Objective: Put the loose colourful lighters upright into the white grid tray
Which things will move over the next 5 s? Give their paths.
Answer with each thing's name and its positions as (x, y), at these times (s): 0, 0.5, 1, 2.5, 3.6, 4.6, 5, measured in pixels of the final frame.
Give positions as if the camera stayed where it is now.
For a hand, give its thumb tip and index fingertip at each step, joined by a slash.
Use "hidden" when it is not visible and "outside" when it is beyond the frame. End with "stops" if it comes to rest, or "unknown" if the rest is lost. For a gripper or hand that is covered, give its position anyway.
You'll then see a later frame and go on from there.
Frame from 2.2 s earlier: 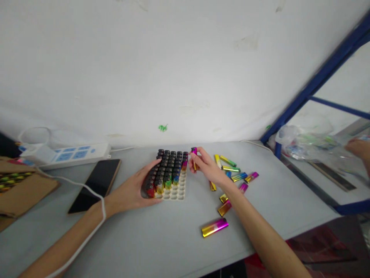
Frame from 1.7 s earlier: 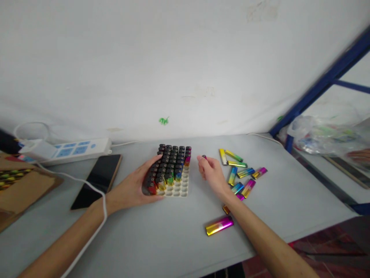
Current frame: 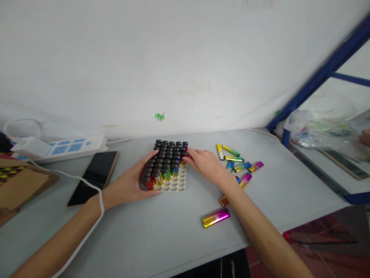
pink-gold lighter: (212, 174) (212, 174) (203, 156) (189, 159) (184, 163) stops
right hand: (183, 159)/(186, 159) (214, 165)/(218, 168) (198, 160)/(202, 165) (188, 156)/(190, 163) (183, 165)/(183, 167) (189, 167)/(182, 168) (215, 158)/(211, 157)

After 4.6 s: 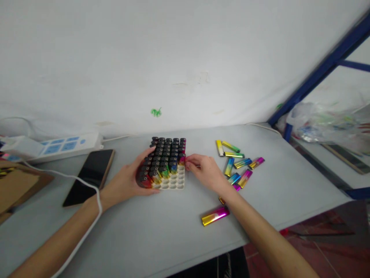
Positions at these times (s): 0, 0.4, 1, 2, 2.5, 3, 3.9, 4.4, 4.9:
pink-gold lighter: (223, 199) (223, 199) (224, 193) (192, 157) (187, 160) (184, 162) stops
left hand: (158, 189)/(154, 147) (159, 188)/(153, 146) (159, 186)/(154, 147) (158, 190)/(155, 147) (159, 189)/(155, 147) (159, 188)/(154, 148) (159, 187)/(155, 147) (162, 189)/(157, 147) (171, 188)/(158, 147)
right hand: (188, 164)/(181, 166) (214, 154)/(210, 153) (229, 188)/(225, 185) (185, 152)/(196, 167) unknown

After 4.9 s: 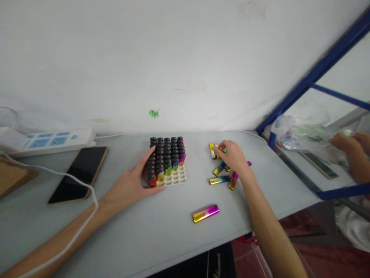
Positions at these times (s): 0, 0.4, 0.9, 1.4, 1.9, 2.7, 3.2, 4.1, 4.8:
yellow lighter: (213, 151) (201, 148) (187, 165) (187, 166) (181, 170) (163, 179) stops
green-gold lighter: (222, 150) (222, 150) (222, 150) (222, 150) (222, 150) (222, 150) (222, 150) (220, 150) (205, 157)
right hand: (213, 148)/(217, 150) (201, 151)/(205, 151) (186, 157)/(186, 161) (179, 162)/(190, 176) (177, 165)/(180, 169) (158, 185)/(164, 185) (175, 174)/(183, 181) (220, 150)/(225, 153) (229, 147)/(228, 148)

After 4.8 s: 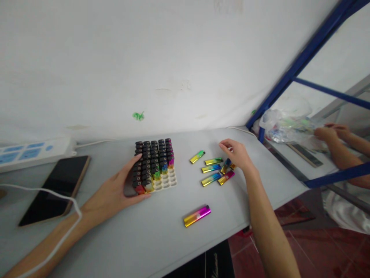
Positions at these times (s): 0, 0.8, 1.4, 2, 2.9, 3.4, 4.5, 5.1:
green-gold lighter: (197, 157) (191, 150) (178, 164) (183, 161) (158, 179) stops
pink-gold lighter: (197, 215) (197, 215) (197, 215) (197, 215) (197, 215) (197, 215) (197, 215) (201, 183)
right hand: (220, 145)/(219, 146) (185, 148)/(189, 151) (175, 149)/(179, 172) (180, 146)/(178, 163) (156, 175)/(164, 180) (160, 185)/(166, 186) (224, 179)/(225, 172) (195, 184)/(193, 169)

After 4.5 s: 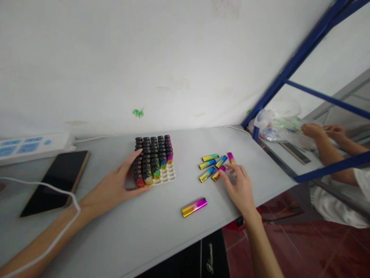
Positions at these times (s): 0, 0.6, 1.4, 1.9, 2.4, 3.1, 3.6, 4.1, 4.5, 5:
blue-gold lighter: (208, 164) (208, 164) (208, 164) (203, 159) (201, 153) (183, 151) (184, 156) (180, 155) (171, 161) (164, 166)
pink-gold lighter: (194, 207) (198, 178) stops
right hand: (219, 174)/(221, 167) (193, 179)/(190, 165) (213, 147)/(212, 149) (208, 161)/(207, 157) (206, 154)/(207, 150) (185, 142)/(183, 144) (176, 154)/(185, 167) (175, 152)/(177, 162) (167, 162)/(179, 170) (162, 171)/(168, 171)

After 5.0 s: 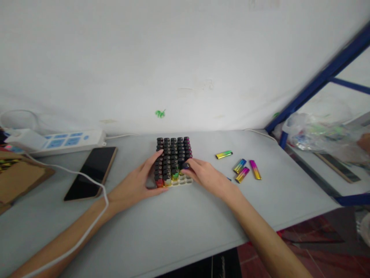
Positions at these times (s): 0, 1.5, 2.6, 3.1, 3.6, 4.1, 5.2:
blue-gold lighter: (239, 165) (239, 165) (236, 160) (233, 152) (232, 155) stops
pink-gold lighter: (218, 182) (218, 182) (218, 182) (218, 182) (218, 182) (218, 182) (201, 158)
pink-gold lighter: (255, 170) (252, 168) (242, 172) stops
right hand: (181, 172)/(186, 173) (248, 165)/(249, 161) (235, 157)/(240, 154) (229, 151)/(229, 145) (228, 153)/(229, 147) (229, 166)/(230, 164) (200, 148)/(195, 157)

